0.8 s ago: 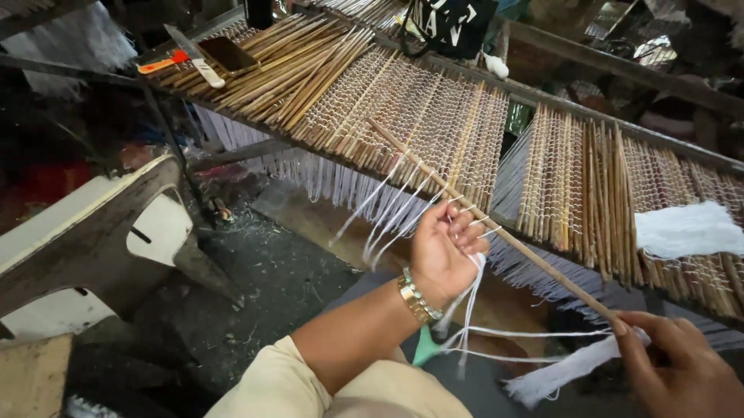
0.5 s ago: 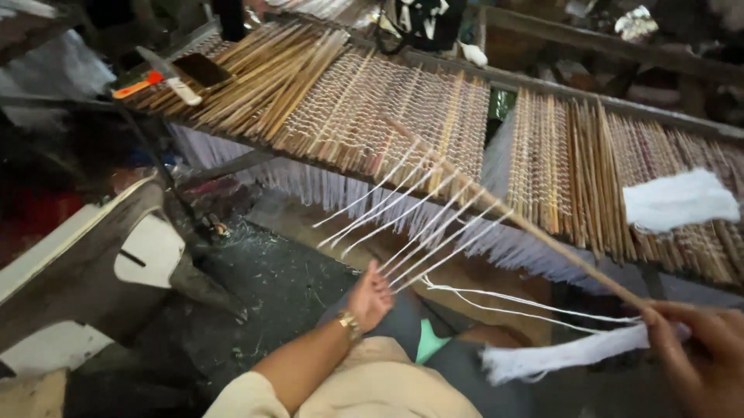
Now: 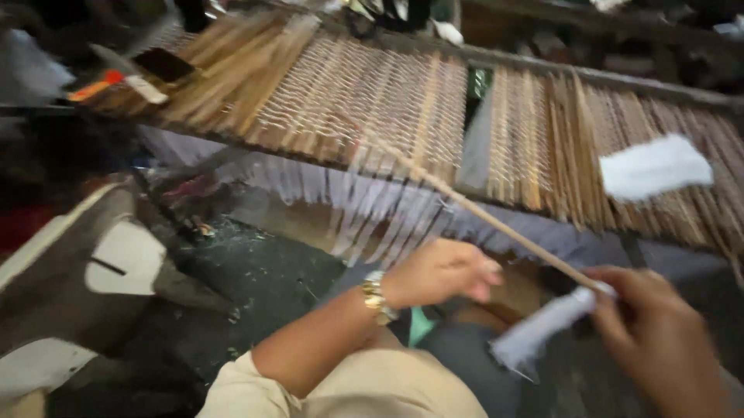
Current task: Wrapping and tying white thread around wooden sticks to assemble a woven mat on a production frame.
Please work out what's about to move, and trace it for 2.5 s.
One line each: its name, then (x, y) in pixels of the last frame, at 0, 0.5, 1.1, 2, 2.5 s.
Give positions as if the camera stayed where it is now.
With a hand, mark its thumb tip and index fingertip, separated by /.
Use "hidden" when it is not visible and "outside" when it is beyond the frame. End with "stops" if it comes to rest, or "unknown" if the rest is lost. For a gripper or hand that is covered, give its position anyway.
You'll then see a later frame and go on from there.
wooden stick with tied white threads: (474, 208) (399, 157) (398, 173) (399, 177) (405, 166)
bundle of white threads: (544, 325) (511, 312) (514, 310) (515, 323) (508, 315)
left hand: (493, 269)/(496, 283) (531, 295)/(531, 292) (513, 265)/(519, 275) (486, 254)/(497, 256) (462, 217)/(464, 237)
right hand: (601, 300)/(584, 275) (556, 288)/(549, 272) (562, 287)/(554, 282) (584, 298)/(559, 274) (555, 285)/(549, 274)

